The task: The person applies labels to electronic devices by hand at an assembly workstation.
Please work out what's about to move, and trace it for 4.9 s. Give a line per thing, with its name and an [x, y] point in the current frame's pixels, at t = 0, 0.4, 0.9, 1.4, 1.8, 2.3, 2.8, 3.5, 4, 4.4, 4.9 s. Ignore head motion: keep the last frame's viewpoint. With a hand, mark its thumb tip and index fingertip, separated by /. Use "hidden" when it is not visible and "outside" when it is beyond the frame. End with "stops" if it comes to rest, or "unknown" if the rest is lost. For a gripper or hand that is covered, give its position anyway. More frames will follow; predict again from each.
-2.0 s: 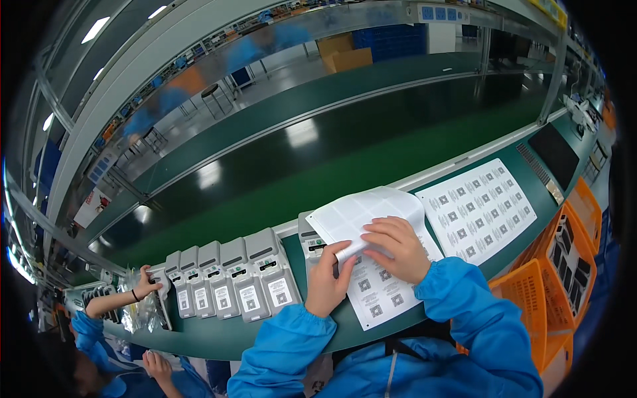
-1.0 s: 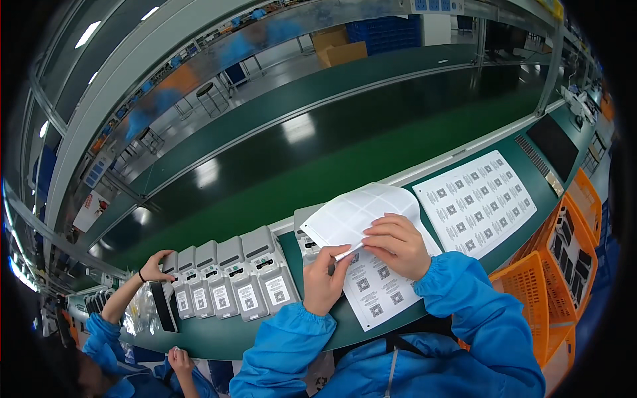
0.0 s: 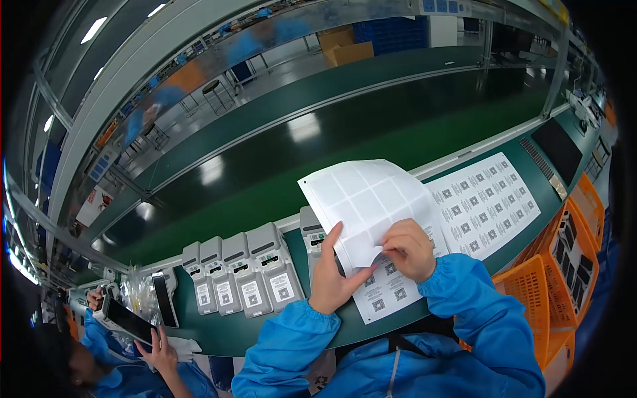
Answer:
partly used QR label sheet: [376, 231] [369, 231] [411, 237] [421, 253] stops
white QR code label: [370, 255] [392, 226] [496, 260] [404, 220] [396, 223] [349, 253] [347, 251] [358, 243] [348, 266] [345, 261] [341, 260]
gray handheld payment terminal: [315, 245] [315, 245] [315, 245] [324, 248] [334, 251] stops
left hand: [374, 267]/[339, 224] [353, 251]/[315, 215] [387, 261]/[355, 219] [359, 274]/[331, 226] [358, 288]/[322, 232] [339, 259]/[335, 237] [341, 256]/[333, 238] [355, 297]/[335, 234] [338, 266]/[331, 247] [336, 262]/[331, 251] [331, 260]/[327, 248]
right hand: [383, 250]/[386, 245] [411, 222]/[416, 219] [493, 251]/[512, 251] [420, 218]/[423, 219] [410, 220]/[411, 223] [361, 244]/[364, 241] [357, 243]/[359, 237] [365, 234]/[362, 227] [356, 255]/[353, 247] [353, 253]/[351, 244] [353, 255]/[348, 242]

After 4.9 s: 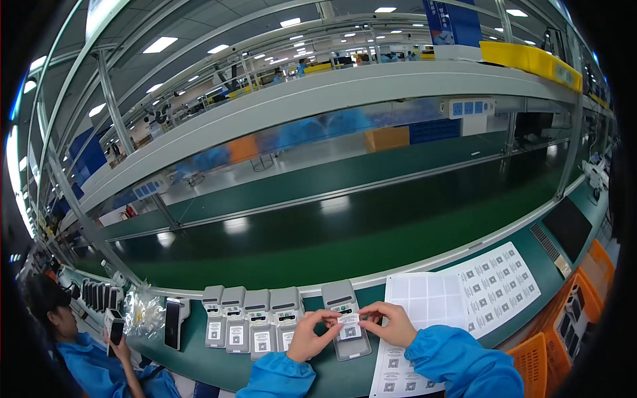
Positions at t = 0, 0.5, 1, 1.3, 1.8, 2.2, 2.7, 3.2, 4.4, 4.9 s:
white QR code label: [349, 327] [350, 326] [350, 325] [351, 324] [338, 319] [340, 317] [339, 319] [354, 324] [351, 337] [351, 338]
left hand: [341, 327]/[339, 316] [341, 327]/[338, 318] [341, 327]/[339, 315] [341, 327]/[339, 313] [324, 324]/[320, 310] [323, 322]/[321, 310] [324, 321]/[319, 304] [342, 325]/[339, 306] [345, 337]/[347, 323] [345, 339]/[346, 323]
right hand: [361, 325]/[359, 314] [361, 324]/[359, 312] [361, 323]/[358, 309] [363, 323]/[359, 309] [351, 320]/[346, 308] [353, 320]/[349, 310] [350, 320]/[344, 308] [367, 321]/[361, 309] [364, 333]/[355, 323] [364, 334]/[355, 324]

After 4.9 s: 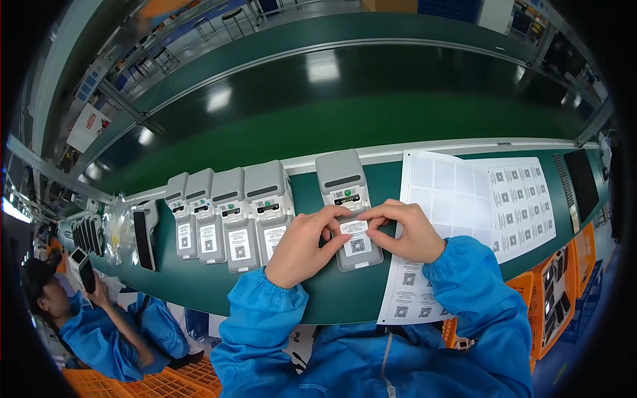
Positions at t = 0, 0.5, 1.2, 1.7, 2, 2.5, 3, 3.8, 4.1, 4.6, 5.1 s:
left hand: [347, 239]/[349, 216] [347, 239]/[349, 215] [346, 239]/[349, 215] [347, 241]/[350, 215] [348, 246]/[351, 216] [349, 248]/[351, 217] [349, 248]/[347, 209] [340, 225]/[325, 210] [340, 226]/[316, 193] [357, 254]/[330, 184] [357, 249]/[336, 186]

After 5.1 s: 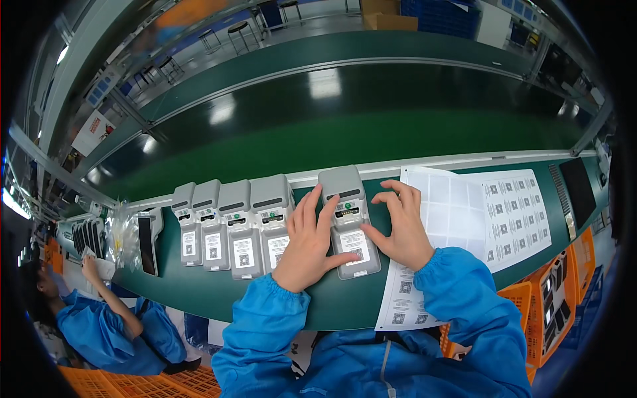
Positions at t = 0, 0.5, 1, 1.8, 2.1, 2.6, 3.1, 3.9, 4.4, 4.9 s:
right hand: [367, 228]/[377, 201] [366, 259]/[369, 213] [371, 247]/[377, 203] [363, 257]/[367, 211] [372, 245]/[368, 228] [381, 240]/[366, 231] [380, 241]/[365, 235] [369, 245]/[370, 230] [364, 251]/[370, 222] [378, 237]/[374, 221]

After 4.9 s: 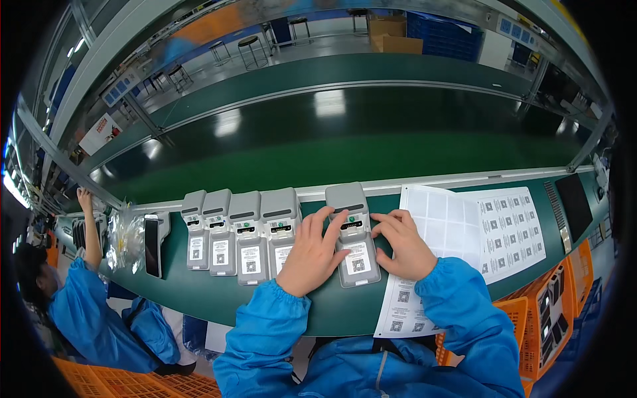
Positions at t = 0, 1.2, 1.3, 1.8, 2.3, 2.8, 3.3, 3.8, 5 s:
partly used QR label sheet: [434, 257] [434, 257] [434, 257] [434, 257] [434, 257] [431, 266] [425, 268] [400, 277] [411, 279]
white QR code label: [357, 259] [338, 262] [338, 262] [342, 257] stops
gray handheld payment terminal: [352, 235] [335, 236] [336, 236] [333, 230] stops
left hand: [347, 254]/[345, 213] [339, 245]/[326, 203] [344, 249]/[327, 204] [334, 238]/[319, 200] [348, 250]/[337, 207] [341, 246]/[328, 206] [336, 242]/[325, 199] [336, 243]/[333, 209] [394, 242]/[399, 213]
right hand: [380, 250]/[377, 234] [363, 266]/[355, 241] [363, 266]/[356, 241] [368, 250]/[366, 227] [375, 240]/[372, 216] [405, 278]/[416, 246] [412, 301]/[428, 271] [383, 327]/[399, 293] [412, 204]/[423, 192]

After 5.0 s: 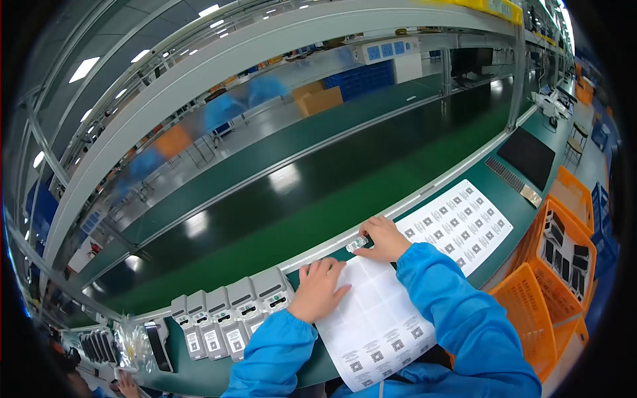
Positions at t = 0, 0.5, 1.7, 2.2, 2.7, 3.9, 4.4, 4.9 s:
left hand: [349, 290]/[343, 265] [355, 253]/[362, 231] [355, 252]/[356, 241] [362, 256]/[358, 239] [365, 251]/[359, 235] stops

